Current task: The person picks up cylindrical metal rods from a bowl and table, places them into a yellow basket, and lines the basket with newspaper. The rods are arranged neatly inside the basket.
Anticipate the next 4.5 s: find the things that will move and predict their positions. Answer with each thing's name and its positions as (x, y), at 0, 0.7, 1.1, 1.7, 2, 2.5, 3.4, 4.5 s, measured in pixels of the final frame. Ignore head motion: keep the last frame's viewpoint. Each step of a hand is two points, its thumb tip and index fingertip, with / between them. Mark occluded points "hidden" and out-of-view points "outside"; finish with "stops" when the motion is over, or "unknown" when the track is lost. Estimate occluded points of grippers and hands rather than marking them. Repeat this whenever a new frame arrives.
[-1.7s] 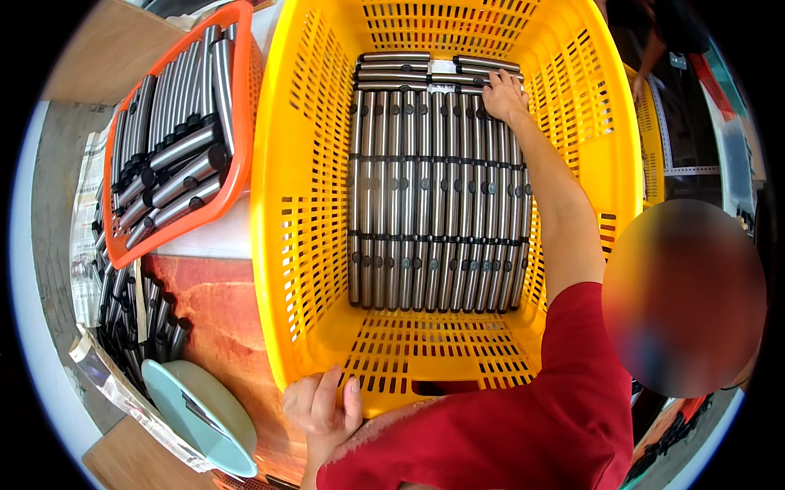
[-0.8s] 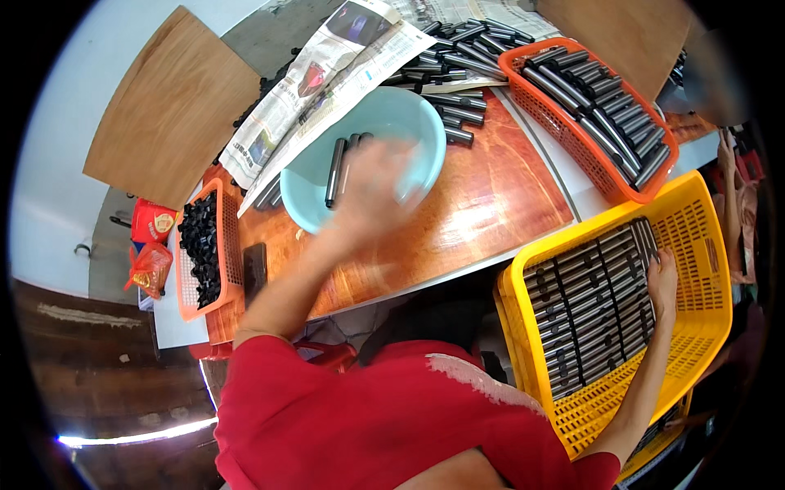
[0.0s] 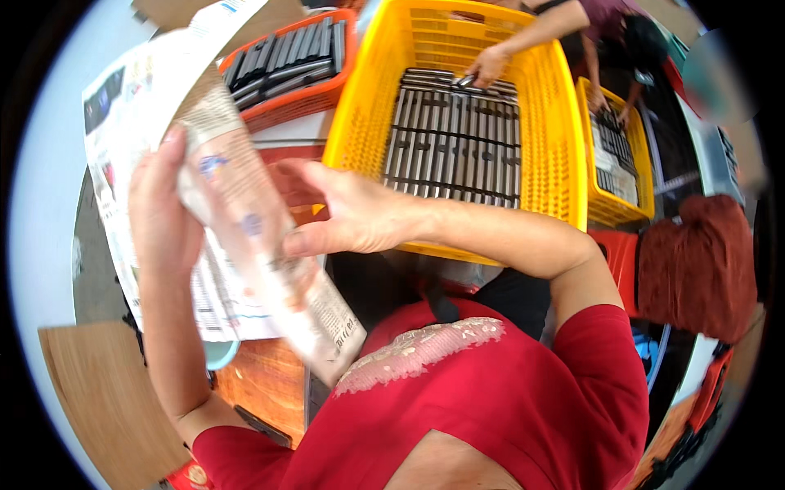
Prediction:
newspaper sheet: (208, 196) (307, 156) (294, 183) (300, 192) (290, 199) (283, 208) (229, 243) (354, 194)
left hand: (175, 134)/(198, 116) (207, 232)/(177, 216) (174, 258)/(160, 262) (171, 282)/(162, 290) (160, 274)/(161, 281) (167, 264)/(160, 264) (88, 243)/(91, 232) (392, 132)/(406, 120)
right hand: (293, 244)/(278, 169) (413, 142)/(402, 129) (386, 182)/(391, 166) (419, 164)/(411, 154) (428, 155)/(421, 147) (436, 141)/(430, 132) (456, 122)/(451, 106) (417, 150)/(410, 149)

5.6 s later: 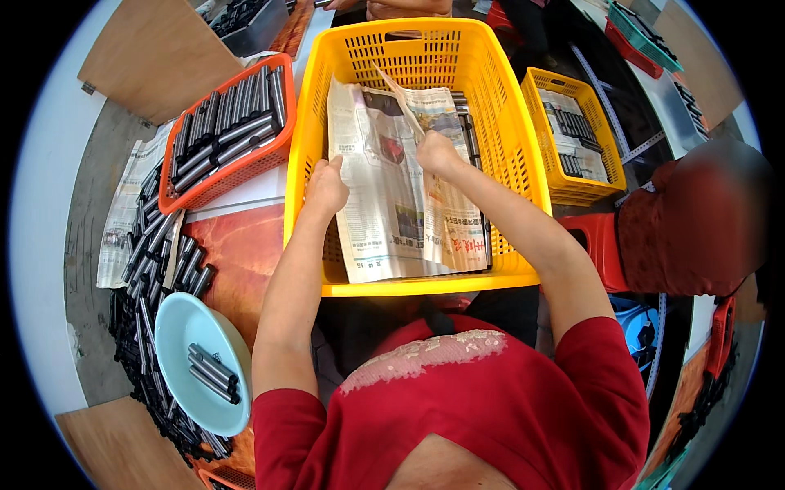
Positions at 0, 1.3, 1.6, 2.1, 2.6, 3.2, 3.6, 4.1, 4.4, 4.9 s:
newspaper sheet: (405, 190) (412, 181) (407, 181) (381, 191) stops
metal rod with black ends: (215, 364) (215, 364) (215, 364) (215, 364) (209, 360) (201, 368) (330, 348) (335, 329) (336, 309) (313, 270)
left hand: (333, 183)/(335, 160) (378, 206)/(372, 195) (377, 195)/(373, 182) (350, 338)/(337, 306) (218, 363)/(209, 368) (214, 406)/(218, 376) (318, 392)/(339, 347) (325, 351)/(354, 350) (353, 329)/(346, 326) (349, 289)/(323, 291)
right hand: (419, 146)/(424, 151) (449, 224)/(445, 192) (419, 208)/(426, 197) (382, 266)/(372, 254) (384, 272)/(379, 256) (339, 296)/(336, 273) (354, 311)/(374, 292) (347, 282)/(378, 279) (352, 230)/(384, 253) (345, 192)/(349, 227)

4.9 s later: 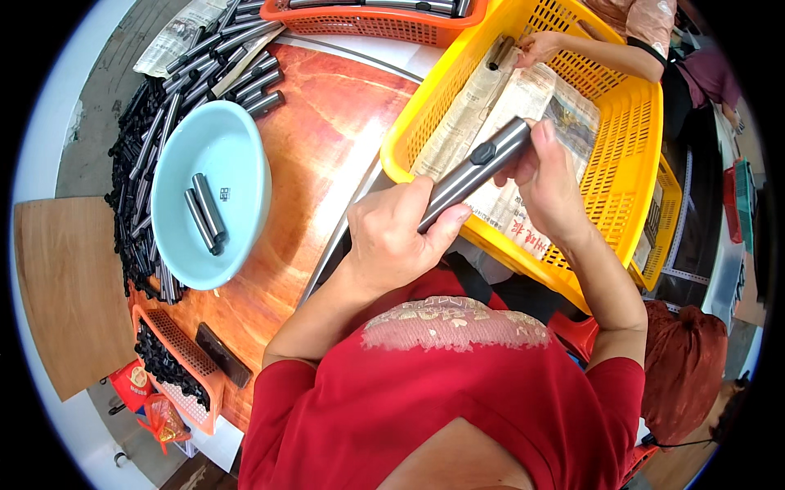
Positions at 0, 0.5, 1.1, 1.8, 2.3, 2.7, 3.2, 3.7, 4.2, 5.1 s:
metal rod with black ends: (472, 174) (476, 168) (475, 125) (428, 157) stops
metal rod with black ends: (208, 206) (208, 206) (208, 206) (205, 206) (206, 200) (204, 191) (392, 235) (427, 255) (449, 183) (436, 173)
left hand: (465, 210)/(435, 194) (457, 210)/(455, 201) (455, 181)/(439, 144) (222, 230)/(207, 222) (227, 219)/(215, 208) (190, 234)/(200, 208) (335, 274)/(369, 239) (382, 268)/(396, 262) (440, 221)/(426, 196) (208, 229)/(191, 216)
right hand: (530, 121)/(499, 151) (537, 105)/(512, 144) (487, 95)/(480, 110) (427, 159)/(434, 169) (427, 179)/(440, 187) (452, 141)/(458, 145) (435, 204)/(457, 199) (481, 234)/(496, 245) (494, 143)/(484, 150) (441, 150)/(452, 149)

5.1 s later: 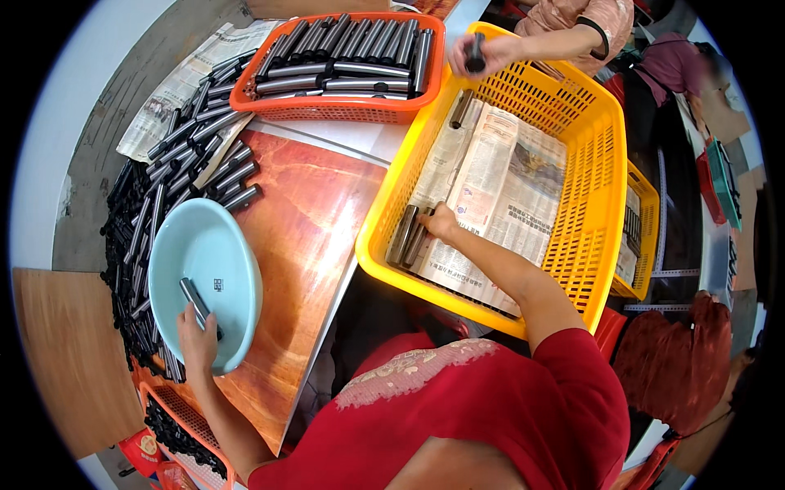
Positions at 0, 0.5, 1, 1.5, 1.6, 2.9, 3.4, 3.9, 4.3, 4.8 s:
metal rod with black ends: (199, 306) (201, 300) (213, 289) (394, 332) (414, 330) (435, 245) (434, 247) (437, 242) (447, 228) (447, 248)
left hand: (208, 315)/(191, 302) (215, 318)/(210, 300) (206, 324)/(204, 286) (358, 342)/(390, 317) (387, 344)/(408, 321) (366, 313)/(362, 296) (367, 317)/(364, 301) (368, 323)/(364, 311) (321, 326)/(338, 315) (269, 350)/(257, 327)
right hand: (419, 217)/(429, 214) (431, 222)/(438, 207) (452, 152)/(449, 152) (433, 290)/(454, 281) (455, 291)/(471, 294) (438, 225)/(441, 228) (426, 250)/(438, 257) (442, 231)/(450, 223) (449, 231)/(442, 213) (463, 216)/(463, 201)

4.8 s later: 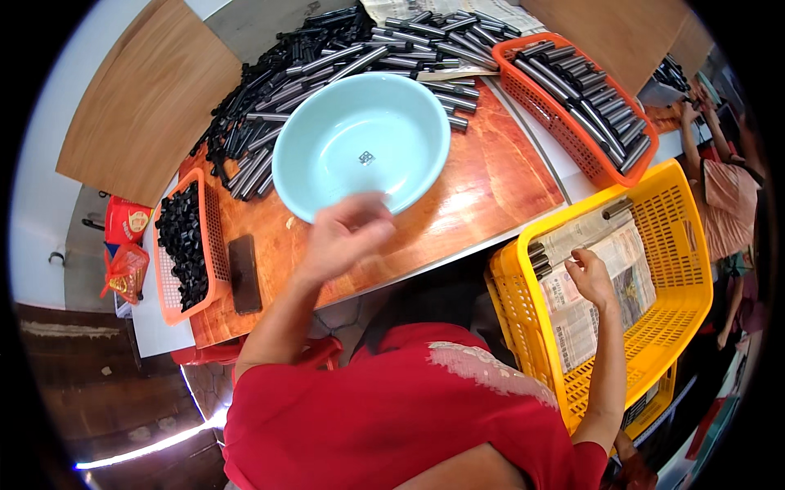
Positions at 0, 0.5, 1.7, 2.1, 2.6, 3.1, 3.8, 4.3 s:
metal rod with black ends: hidden hidden (381, 195) (513, 276) (504, 276) (527, 319) (541, 341) (547, 317)
left hand: (385, 229)/(387, 205) (302, 182)/(300, 170) (335, 229)/(350, 208) (492, 268)/(503, 251) (517, 256)/(537, 252) (492, 311)/(511, 311) (525, 331)/(522, 336) (539, 334)/(534, 321)
right hand: (570, 264)/(575, 254) (571, 298)/(574, 284) (564, 296)/(580, 262) (535, 329)/(545, 300) (518, 333)/(534, 306) (563, 336)/(580, 323) (590, 339)/(590, 353) (606, 302)/(582, 312)

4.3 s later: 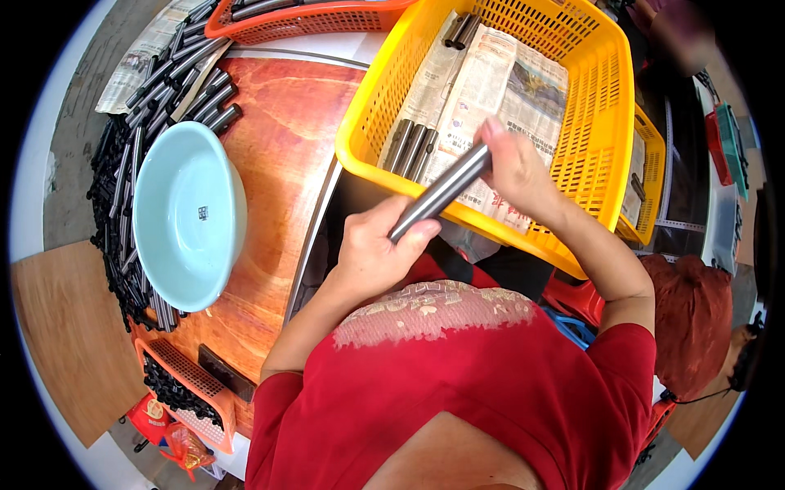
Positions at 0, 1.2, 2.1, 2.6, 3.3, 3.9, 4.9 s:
metal rod with black ends: (442, 192) (453, 140) (446, 150) (440, 160) stops
metal rod with black ends: hidden hidden (300, 234) (410, 234) (468, 106) (451, 170) (440, 161)
metal rod with black ends: hidden hidden (190, 319) (190, 319) (190, 319) (190, 319) (132, 305)
left hand: (435, 224)/(422, 215) (190, 293)/(179, 286) (259, 293)/(291, 264) (380, 268)/(393, 257) (331, 219)/(313, 177) (173, 292)/(164, 290) (121, 310)/(130, 281)
right hand: (482, 127)/(472, 156) (446, 139)/(462, 152) (397, 182)/(389, 160) (447, 191)/(461, 202) (473, 74)/(477, 80) (453, 147)/(462, 153) (441, 87)/(440, 83)

